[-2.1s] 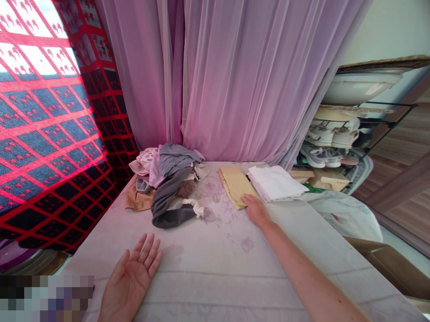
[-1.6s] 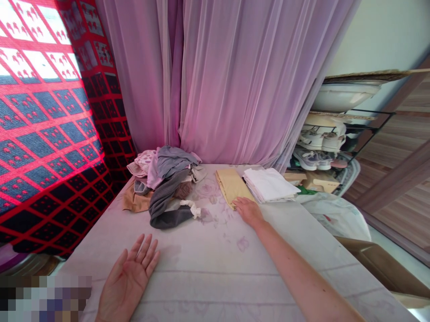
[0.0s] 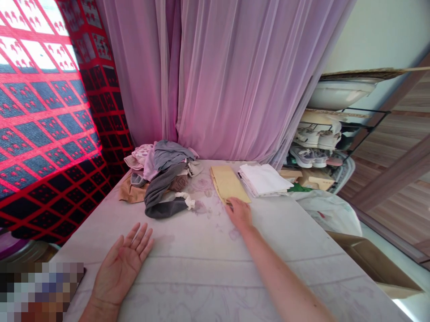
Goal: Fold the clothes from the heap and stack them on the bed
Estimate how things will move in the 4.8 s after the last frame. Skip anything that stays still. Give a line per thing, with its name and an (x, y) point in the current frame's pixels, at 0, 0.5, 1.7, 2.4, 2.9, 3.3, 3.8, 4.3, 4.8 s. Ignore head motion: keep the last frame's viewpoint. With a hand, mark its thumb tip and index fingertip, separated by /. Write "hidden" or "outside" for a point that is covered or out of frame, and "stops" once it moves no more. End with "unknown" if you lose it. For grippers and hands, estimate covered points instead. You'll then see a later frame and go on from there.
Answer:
left hand: (127, 236)/(137, 222) (125, 239)/(135, 223) (169, 297)/(173, 276) outside/(168, 303) outside/(167, 305) outside/(168, 309) outside/(170, 312) stops
right hand: (229, 204)/(227, 201) (231, 204)/(228, 200) (250, 279)/(239, 264) (255, 290)/(243, 280) (258, 292)/(245, 285) stops

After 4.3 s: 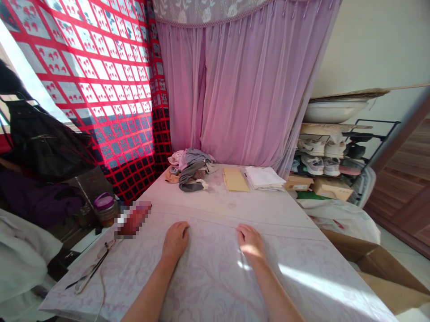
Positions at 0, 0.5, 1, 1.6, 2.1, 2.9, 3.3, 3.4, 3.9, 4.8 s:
blue-gray ruffled shorts: (196, 157) (196, 157) (196, 157) (196, 157) (196, 157) (196, 157) (196, 157) (196, 157) (199, 153) (204, 206)
left hand: (184, 231)/(190, 227) (185, 232)/(190, 228) (185, 232)/(190, 228) (185, 234)/(189, 226) (183, 225)/(186, 222) (188, 176)/(189, 172) (188, 170)/(190, 167) (189, 170)/(191, 166) (191, 149)/(192, 149) (213, 166)/(211, 171)
right hand: (241, 232)/(235, 231) (241, 232)/(235, 231) (241, 232)/(236, 231) (241, 232)/(235, 232) (228, 207)/(224, 208) (234, 199)/(231, 202) (232, 200)/(229, 203) (231, 200)/(229, 203) (231, 200)/(228, 203) (220, 211)/(217, 201)

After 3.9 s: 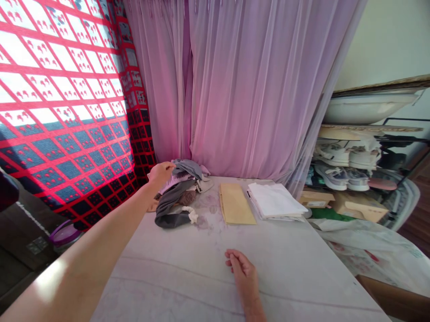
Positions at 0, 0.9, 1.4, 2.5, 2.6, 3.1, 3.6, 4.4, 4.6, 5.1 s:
blue-gray ruffled shorts: (186, 169) (186, 270) (180, 259) (228, 246) (225, 244) (218, 238) (202, 263) (199, 261) (196, 263) (194, 264)
left hand: (173, 167)/(175, 165) (198, 207)/(196, 209) (172, 211)/(171, 205) (227, 218)/(230, 212) (213, 221)/(215, 211) (187, 215)/(192, 214) (148, 213)/(145, 206) (223, 315)/(224, 320) (212, 300)/(213, 315) (194, 286)/(191, 280)
right hand: (231, 253)/(226, 253) (214, 271)/(210, 251) (225, 258)/(222, 250) (256, 251)/(255, 239) (256, 250)/(255, 239) (250, 248)/(248, 250) (264, 247)/(260, 242) (257, 250)/(253, 243) (252, 252)/(248, 244) (240, 267)/(236, 250)

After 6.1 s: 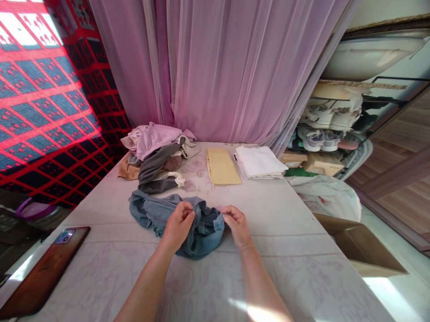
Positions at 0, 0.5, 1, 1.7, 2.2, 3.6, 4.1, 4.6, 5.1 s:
blue-gray ruffled shorts: (188, 225) (176, 221) (175, 221) (183, 228) (186, 235) (189, 227) stops
left hand: (199, 212)/(192, 210) (207, 218)/(205, 218) (211, 223)/(207, 222) (183, 215)/(187, 214) (188, 226)/(187, 225) (188, 228)/(197, 214) (180, 215)/(191, 216) (177, 230)/(182, 227) (186, 218)/(189, 210)
right hand: (222, 215)/(222, 217) (212, 215)/(210, 217) (210, 216)/(209, 218) (209, 226)/(212, 230) (238, 217)/(239, 212) (222, 211)/(218, 212) (224, 209)/(221, 210) (227, 207)/(225, 209) (227, 207)/(223, 205)

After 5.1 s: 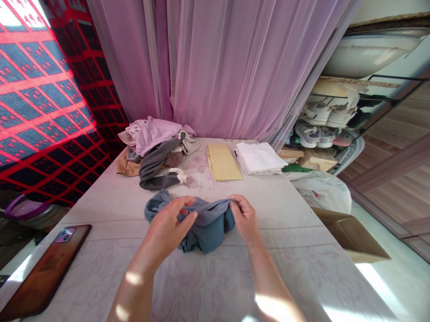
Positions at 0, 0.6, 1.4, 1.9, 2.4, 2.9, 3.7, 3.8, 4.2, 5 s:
blue-gray ruffled shorts: (195, 223) (193, 217) (193, 217) (194, 220) (197, 221) (197, 219) (201, 205) (201, 206) (198, 202) (202, 204)
left hand: (192, 213)/(194, 205) (207, 233)/(209, 233) (208, 248)/(205, 251) (198, 224)/(203, 225) (193, 213)/(189, 211) (177, 215)/(181, 201) (182, 204)/(184, 203) (187, 212)/(189, 206) (177, 211)/(180, 200) (151, 194)/(158, 179)
right hand: (231, 202)/(227, 200) (230, 203)/(226, 201) (235, 200)/(231, 197) (232, 202)/(226, 197) (236, 199)/(231, 196) (244, 198)/(241, 194) (255, 198)/(256, 192) (238, 200)/(233, 196) (212, 216)/(208, 204) (228, 181)/(216, 171)

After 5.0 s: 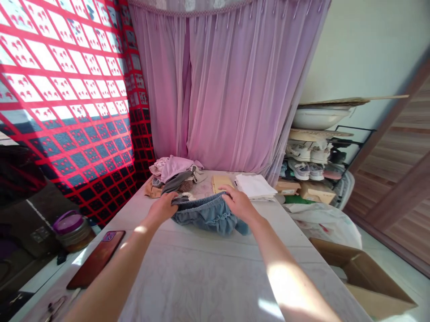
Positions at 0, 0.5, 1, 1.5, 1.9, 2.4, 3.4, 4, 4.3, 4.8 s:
blue-gray ruffled shorts: (207, 214) (202, 217) (208, 213) (211, 207) (206, 210) (201, 216) (183, 221) (184, 220) (194, 205) (194, 252)
left hand: (174, 206)/(179, 196) (178, 187)/(186, 183) (189, 180)/(186, 182) (187, 188)/(183, 190) (192, 187)/(187, 185) (191, 191)/(191, 181) (181, 193)/(183, 187) (176, 194)/(181, 189) (177, 181)/(177, 176) (196, 189)/(196, 184)
right hand: (224, 196)/(216, 190) (223, 201)/(216, 203) (235, 185)/(238, 187) (240, 187)/(229, 178) (240, 191)/(225, 181) (238, 193)/(229, 192) (224, 201)/(223, 196) (213, 209)/(212, 207) (221, 185)/(220, 185) (198, 197)/(196, 196)

